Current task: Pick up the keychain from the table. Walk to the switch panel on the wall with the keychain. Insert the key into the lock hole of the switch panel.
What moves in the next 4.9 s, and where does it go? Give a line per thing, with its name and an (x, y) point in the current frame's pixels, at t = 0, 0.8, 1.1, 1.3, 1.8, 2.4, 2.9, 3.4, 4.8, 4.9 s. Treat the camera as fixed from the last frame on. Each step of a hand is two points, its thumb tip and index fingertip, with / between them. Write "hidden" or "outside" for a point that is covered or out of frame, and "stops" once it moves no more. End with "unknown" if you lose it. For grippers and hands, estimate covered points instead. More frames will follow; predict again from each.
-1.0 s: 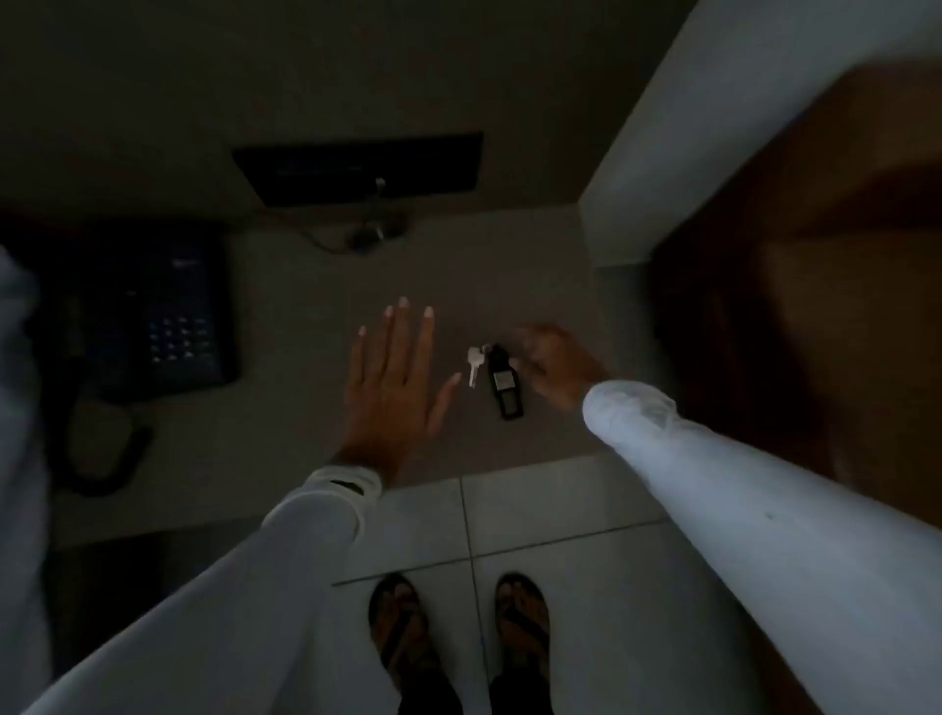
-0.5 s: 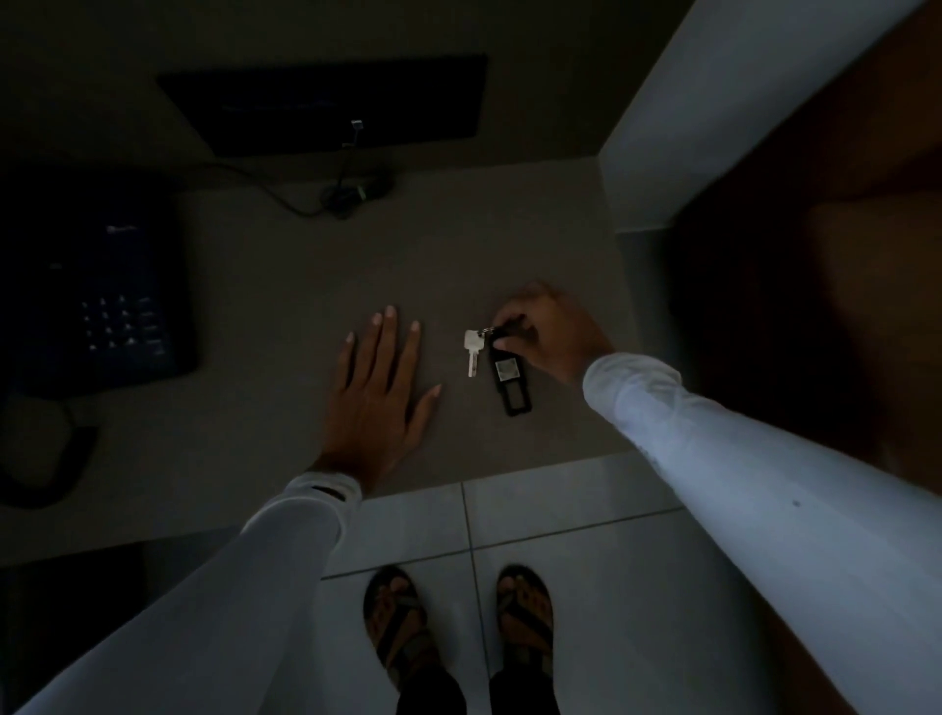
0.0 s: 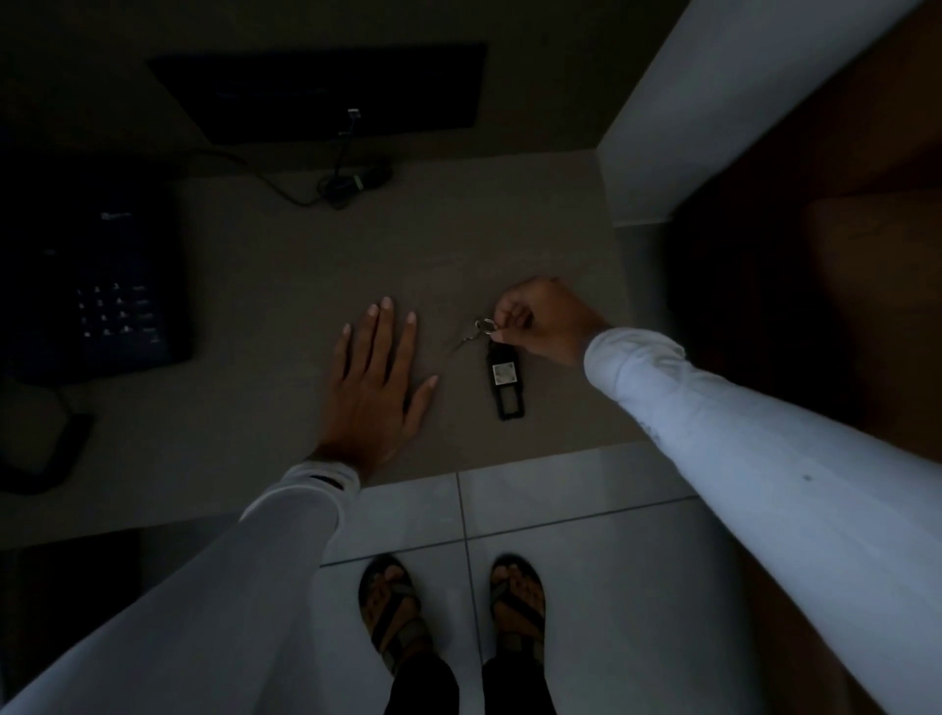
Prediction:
black keychain fob with silver key: (505, 374) (652, 168) hidden hidden hidden hidden hidden hidden hidden hidden
left hand: (430, 368)/(401, 311) (471, 38)/outside unknown
right hand: (500, 338)/(503, 333) (659, 70)/(672, 74) unknown

